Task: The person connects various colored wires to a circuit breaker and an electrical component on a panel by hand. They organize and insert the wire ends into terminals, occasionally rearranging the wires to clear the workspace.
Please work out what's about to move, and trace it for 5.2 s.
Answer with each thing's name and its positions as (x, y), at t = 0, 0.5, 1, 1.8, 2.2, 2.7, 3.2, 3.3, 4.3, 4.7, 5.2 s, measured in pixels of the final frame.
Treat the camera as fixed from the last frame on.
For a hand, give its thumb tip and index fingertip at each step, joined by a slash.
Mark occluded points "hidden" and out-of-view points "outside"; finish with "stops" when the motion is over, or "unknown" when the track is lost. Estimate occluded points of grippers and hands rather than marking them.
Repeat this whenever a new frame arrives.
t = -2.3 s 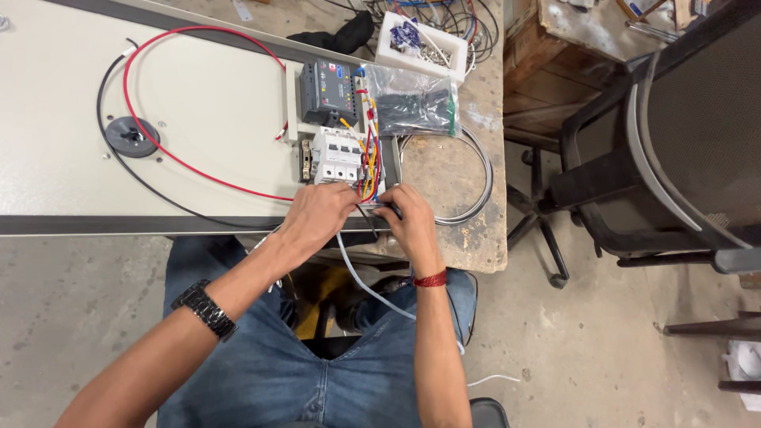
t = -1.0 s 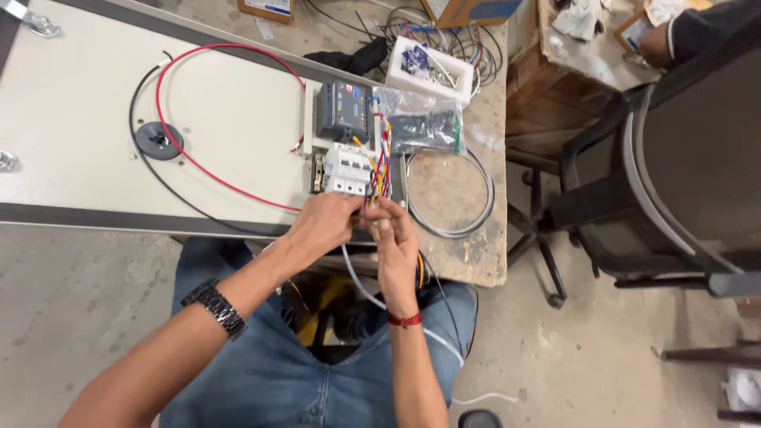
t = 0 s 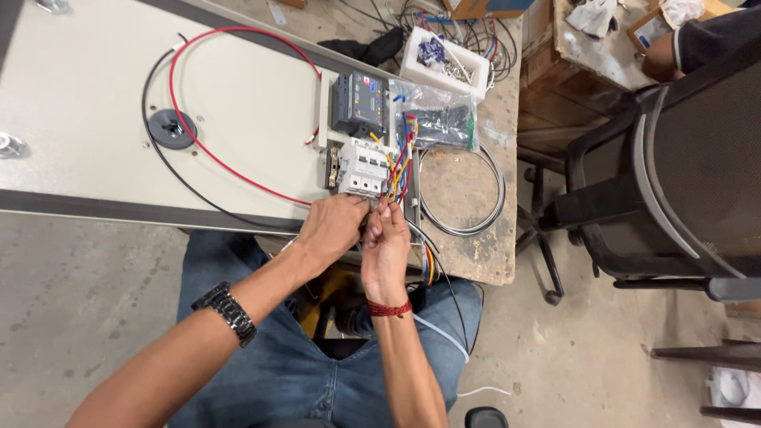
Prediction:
left hand: (354, 223)/(360, 217) (357, 220)/(359, 219) (372, 228)/(376, 214) (368, 218)/(377, 203) (370, 220)/(378, 206) (370, 219)/(376, 205) (372, 220)/(379, 204) (372, 221)/(380, 206) (354, 221)/(363, 216) (356, 218)/(363, 213) (347, 229)/(360, 211)
right hand: (387, 201)/(381, 203) (392, 209)/(384, 212) (428, 258)/(422, 251) (399, 220)/(400, 202) (388, 204)/(391, 196) (390, 202)/(395, 192) (390, 204)/(400, 202) (391, 203)/(400, 200) (383, 216)/(381, 211) (385, 217)/(383, 213) (361, 243)/(377, 239)

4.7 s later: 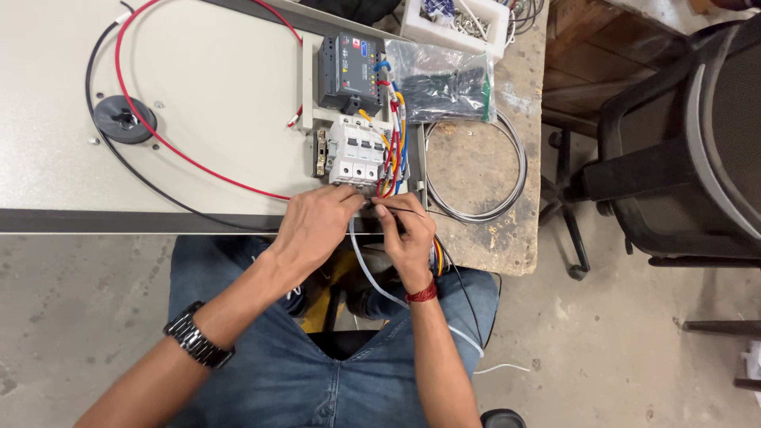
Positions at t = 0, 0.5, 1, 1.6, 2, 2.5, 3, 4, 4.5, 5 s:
translucent spiral cable wrap: (397, 302) (432, 318) (440, 332) (462, 337) (468, 341) (471, 343) (393, 313) stops
bundle of colored wires: (371, 200) (375, 200) (372, 199) (370, 201) (371, 202) (368, 201) (368, 202) (348, 204) (346, 204) (360, 204)
thin grey wire with white ferrule: hidden hidden hidden hidden hidden hidden hidden (304, 219) (279, 214) (392, 169)
left hand: (347, 209)/(356, 202) (338, 221)/(352, 200) (330, 212)/(357, 195) (326, 220)/(333, 211) (320, 219)/(328, 204) (306, 214)/(317, 194) (288, 215)/(298, 203) (312, 192)/(307, 188) (272, 262)/(258, 241) (317, 185)/(285, 156)
right hand: (381, 206)/(379, 201) (355, 237)/(372, 231) (370, 235)/(363, 245) (373, 235)/(378, 254) (377, 234)/(384, 250) (382, 236)/(381, 242) (339, 264)/(356, 236) (348, 201)/(346, 191) (330, 200)/(331, 195) (380, 166)/(377, 154)

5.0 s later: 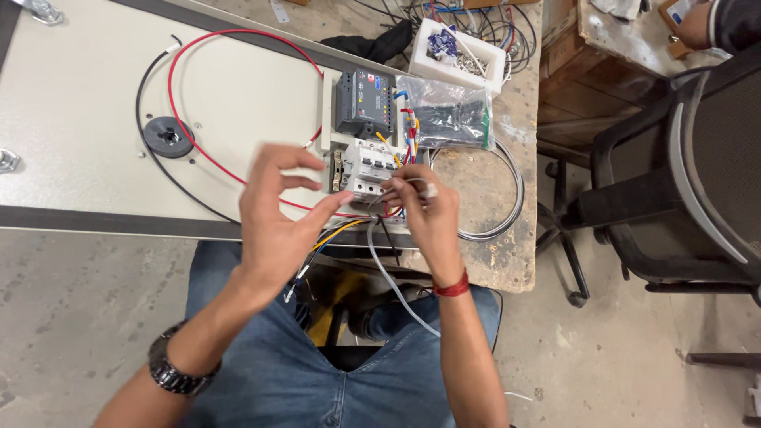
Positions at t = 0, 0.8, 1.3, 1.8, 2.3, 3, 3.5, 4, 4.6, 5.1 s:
translucent spiral cable wrap: (408, 309) (408, 309) (408, 309) (408, 309) (408, 309) (408, 309) (408, 309) (427, 322) (375, 226) (415, 313)
bundle of colored wires: (375, 215) (388, 207) (389, 206) (387, 209) (379, 212) stops
thin grey wire with white ferrule: (402, 187) (418, 203) (420, 184) (416, 175) (396, 191) (370, 221) (389, 235) (349, 255) (361, 240) (425, 247)
left hand: (343, 192)/(317, 166) (406, 208)/(423, 194) (415, 181)/(421, 182) (418, 174)/(425, 173) (355, 227)/(367, 209) (349, 227)/(367, 213) (345, 226)/(364, 208) (357, 223)/(368, 215) (345, 212)/(360, 213) (364, 204)/(360, 202)
right hand: (394, 182)/(392, 171) (400, 206)/(402, 194) (396, 207)/(397, 198) (393, 205)/(399, 198) (417, 188)/(411, 174) (422, 278)/(410, 259) (367, 228)/(377, 221) (367, 223)/(371, 225) (365, 211)/(371, 207) (394, 242)/(387, 231)

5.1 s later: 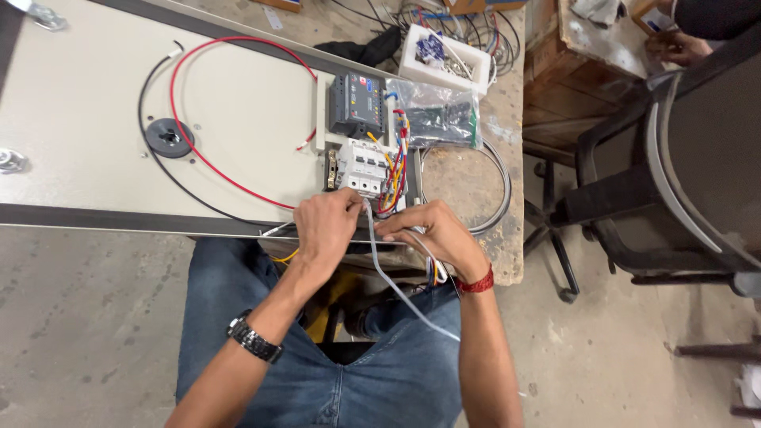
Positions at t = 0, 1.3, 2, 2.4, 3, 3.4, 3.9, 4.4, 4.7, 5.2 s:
translucent spiral cable wrap: (411, 306) (426, 304) (298, 66) (294, 97) (242, 94) (241, 97) (274, 85) (263, 97) (296, 99) (329, 273)
thin grey wire with white ferrule: (419, 240) (382, 248) stops
left hand: (360, 203)/(357, 202) (351, 218)/(352, 208) (355, 220)/(354, 210) (358, 220)/(352, 214) (358, 219)/(359, 217) (350, 223)/(340, 212) (347, 231)/(340, 218) (339, 234)/(336, 231) (343, 239)/(339, 228) (352, 219)/(345, 220)
right hand: (389, 238)/(382, 227) (409, 251)/(439, 257) (358, 134)/(372, 107) (341, 376)/(349, 380) (369, 223)/(370, 222) (366, 221)/(367, 220) (359, 231)/(364, 229) (367, 231)/(368, 225) (356, 229)/(356, 233) (373, 229)/(359, 245)

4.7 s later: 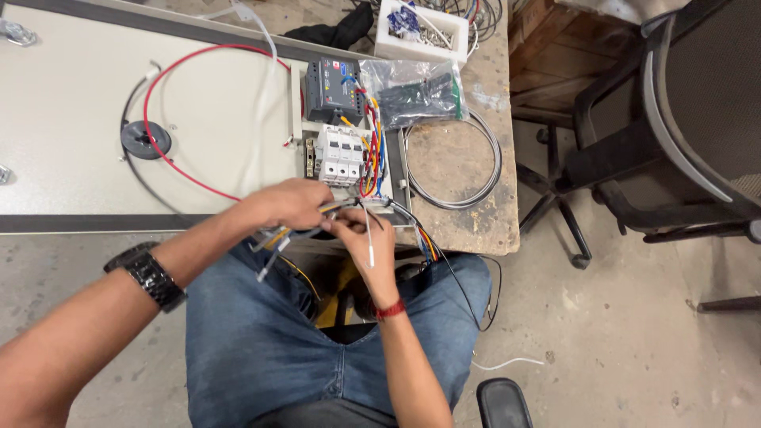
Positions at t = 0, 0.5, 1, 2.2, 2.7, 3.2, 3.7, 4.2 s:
translucent spiral cable wrap: (264, 89) (316, 263) (406, 327) (345, 327) (369, 312) (340, 270) (336, 230) (356, 225)
thin grey wire with white ferrule: (369, 234) (369, 234) (369, 234) (369, 234) (369, 234) (370, 166) (411, 221) (411, 221)
left hand: (328, 228)/(325, 217) (335, 206)/(329, 208) (324, 203)/(325, 204) (315, 214)/(325, 210) (321, 214)/(322, 204) (314, 201)/(324, 198) (324, 199)/(325, 198) (329, 203)/(323, 201)
right hand: (339, 216)/(340, 220) (356, 215)/(342, 232) (426, 403)/(431, 406) (336, 214)/(333, 233) (328, 181)/(316, 208) (376, 165)/(373, 155) (343, 211)/(331, 181) (338, 193)/(336, 183)

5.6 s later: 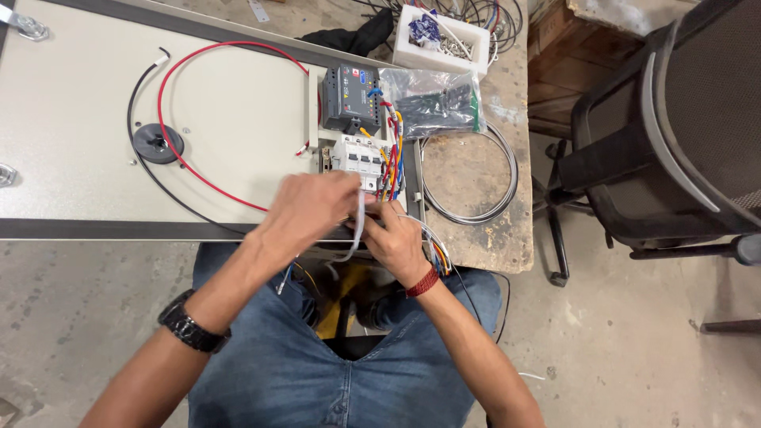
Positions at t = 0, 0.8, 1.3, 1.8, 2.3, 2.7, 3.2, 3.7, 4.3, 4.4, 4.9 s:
translucent spiral cable wrap: (358, 235) (339, 259) (332, 215) (162, 234) (166, 162) (169, 101) stops
left hand: (370, 198)/(350, 192) (314, 230)/(310, 221) (331, 213)/(333, 200) (145, 219)/(160, 192) unknown

